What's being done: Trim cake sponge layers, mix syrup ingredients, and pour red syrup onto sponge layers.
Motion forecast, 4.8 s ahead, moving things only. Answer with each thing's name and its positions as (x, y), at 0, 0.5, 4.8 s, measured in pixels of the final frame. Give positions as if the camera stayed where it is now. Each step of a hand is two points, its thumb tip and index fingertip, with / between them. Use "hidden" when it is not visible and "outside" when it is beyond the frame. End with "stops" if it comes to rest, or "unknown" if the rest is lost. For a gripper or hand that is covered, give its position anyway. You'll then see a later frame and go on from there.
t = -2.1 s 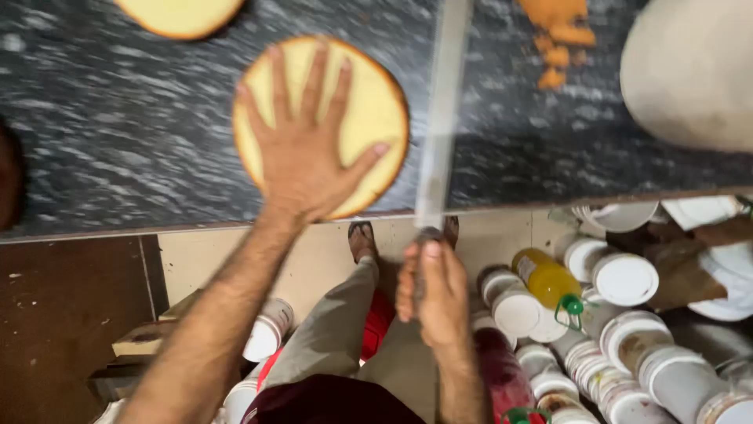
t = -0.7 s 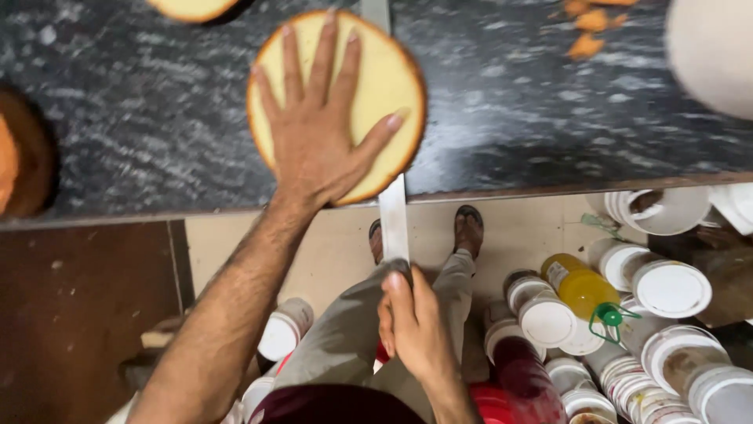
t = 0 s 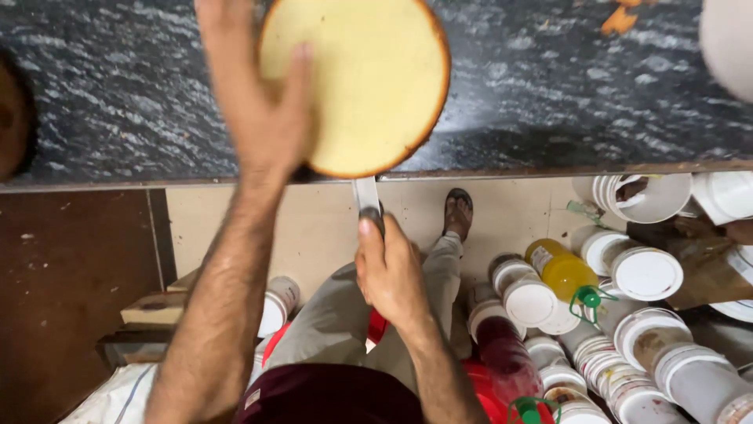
long serrated knife: (367, 198) (334, 202) hidden
left hand: (330, 60)/(270, 8) (280, 59)/(233, 20) outside
right hand: (365, 219)/(361, 242) (346, 240)/(342, 260) outside

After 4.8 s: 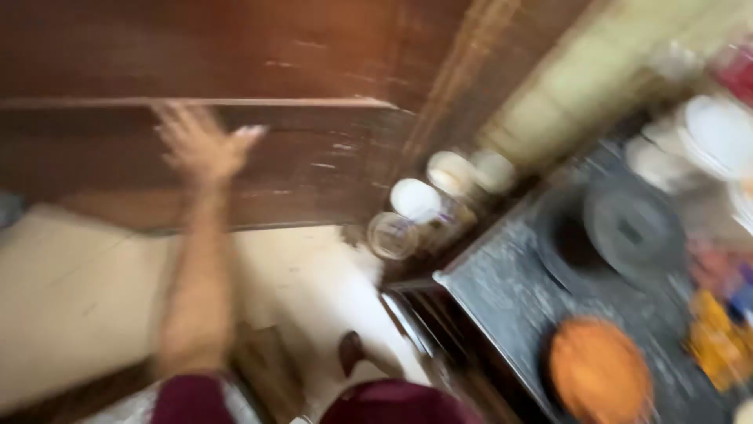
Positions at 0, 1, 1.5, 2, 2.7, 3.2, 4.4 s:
long serrated knife: hidden outside outside outside outside outside (653, 398)
black cake turntable: (612, 233) (566, 193) (587, 164) (542, 144) (524, 146) stops
small brown-crusted sponge cake: (598, 371) (598, 371) (598, 371) (598, 371) (598, 371) (613, 344) (594, 317)
left hand: (260, 125)/(179, 96) (557, 220)/(582, 197) (591, 136)/(576, 136) (500, 141)/(503, 143) (521, 216)/(510, 210) (572, 310)/(557, 283) (556, 286)/(549, 267)
right hand: (617, 412)/(625, 401) outside outside outside (633, 297)/(653, 285) outside outside

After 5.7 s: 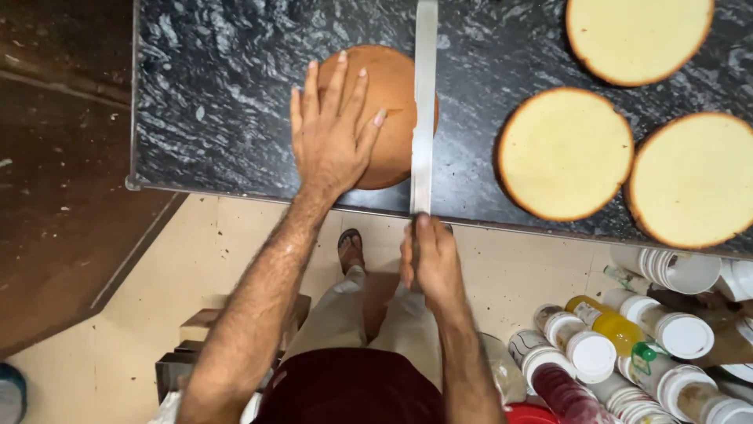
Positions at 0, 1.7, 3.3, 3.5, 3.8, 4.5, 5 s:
long serrated knife: (422, 130) (384, 291) hidden (528, 229) (483, 184) (438, 164) (417, 177)
small brown-crusted sponge cake: (374, 117) (377, 110) (393, 110) (393, 110) (393, 110) (414, 126) (404, 125)
left hand: (379, 121)/(361, 77) (370, 124)/(387, 106) outside (367, 41)/outside (404, 114)/(371, 49) (428, 131)/(415, 75) (423, 132)/(412, 76)
right hand: (427, 216)/(407, 236) (433, 363)/(434, 359) unknown

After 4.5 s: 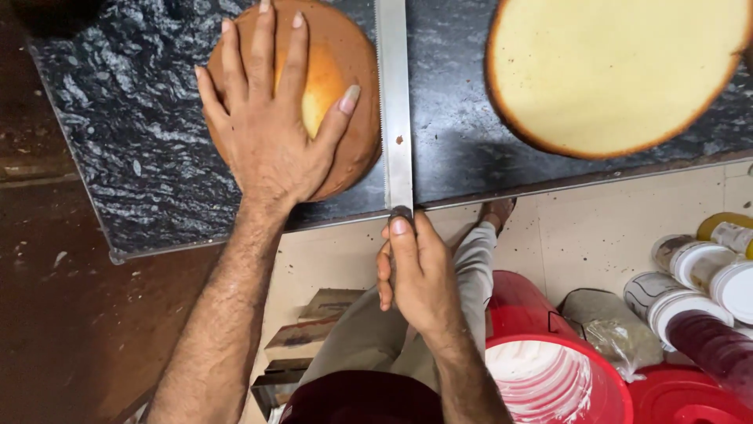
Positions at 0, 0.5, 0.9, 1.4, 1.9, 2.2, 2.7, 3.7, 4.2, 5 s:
long serrated knife: (398, 130) (373, 159) (355, 195) (337, 224) (313, 211) (304, 215) (286, 212) hidden hidden (393, 154)
small brown-crusted sponge cake: (296, 100) (278, 105) (276, 107) (272, 120) (277, 106) (276, 98) (291, 109) (246, 103) (278, 110) (299, 136)
left hand: (352, 93)/(297, 19) (342, 97)/(290, 21) (342, 97)/(289, 22) (341, 93)/(288, 35) (205, 100)/(184, 64) (202, 101)/(187, 65) (203, 108)/(184, 73) (143, 47)/(143, 17) outside (359, 125)/(298, 56)
right hand: (398, 219)/(381, 236) (375, 228)/(364, 250) (358, 241)/(348, 262) (344, 268)/(339, 285) (320, 237)/(316, 258) (311, 252)/(306, 268) (297, 251)/(296, 271) unknown

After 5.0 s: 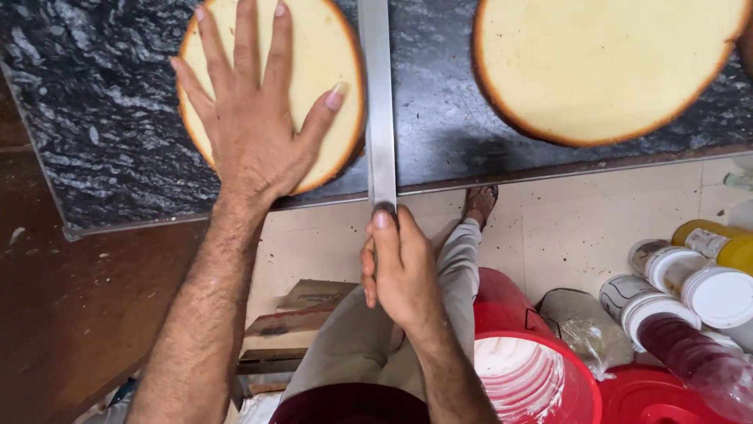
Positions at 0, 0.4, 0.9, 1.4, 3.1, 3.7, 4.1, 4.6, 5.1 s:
long serrated knife: (379, 130) (356, 182) (327, 217) (297, 205) (527, 200) (403, 36) (458, 58) outside outside
small brown-crusted sponge cake: (273, 92) (276, 92) (276, 100) (272, 89) (279, 76) stops
small pale sponge layer: hidden hidden hidden hidden (262, 107) (119, 123) (128, 119) stops
left hand: (343, 93)/(280, 13) (338, 92)/(278, 13) (333, 90)/(274, 23) (276, 85)/(221, 15) (159, 115)/(153, 71) (54, 132)/outside (318, 189)/(248, 59) (345, 110)/(278, 37) unknown
right hand: (383, 226)/(369, 237) (358, 234)/(349, 258) (332, 262)/(326, 284) (295, 233)/(296, 259) (520, 307)/(529, 307) (403, 181)/(447, 161) (508, 215)/(531, 193) outside outside

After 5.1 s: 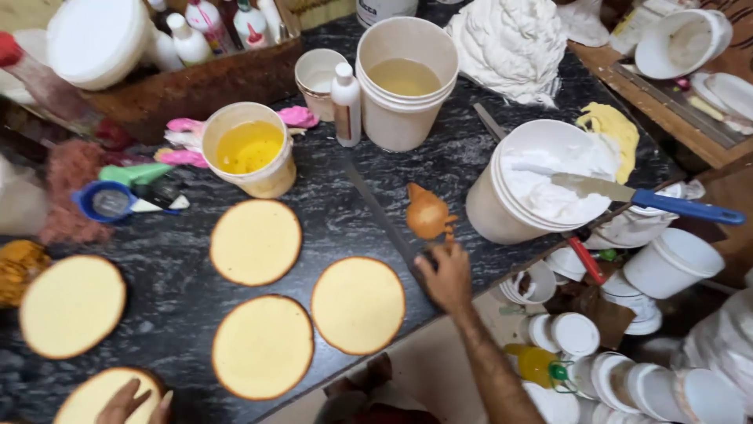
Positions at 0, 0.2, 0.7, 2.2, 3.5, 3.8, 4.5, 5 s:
brown cake crust trimmings: (428, 214) (428, 222) (417, 195) (250, 404) hidden hidden hidden hidden
right hand: (420, 262)/(429, 248) (429, 244)/(450, 213) (408, 212)/(407, 186) outside outside/(380, 401) (546, 323)/(540, 300) (459, 271)/(446, 255) (466, 346)/(460, 340)

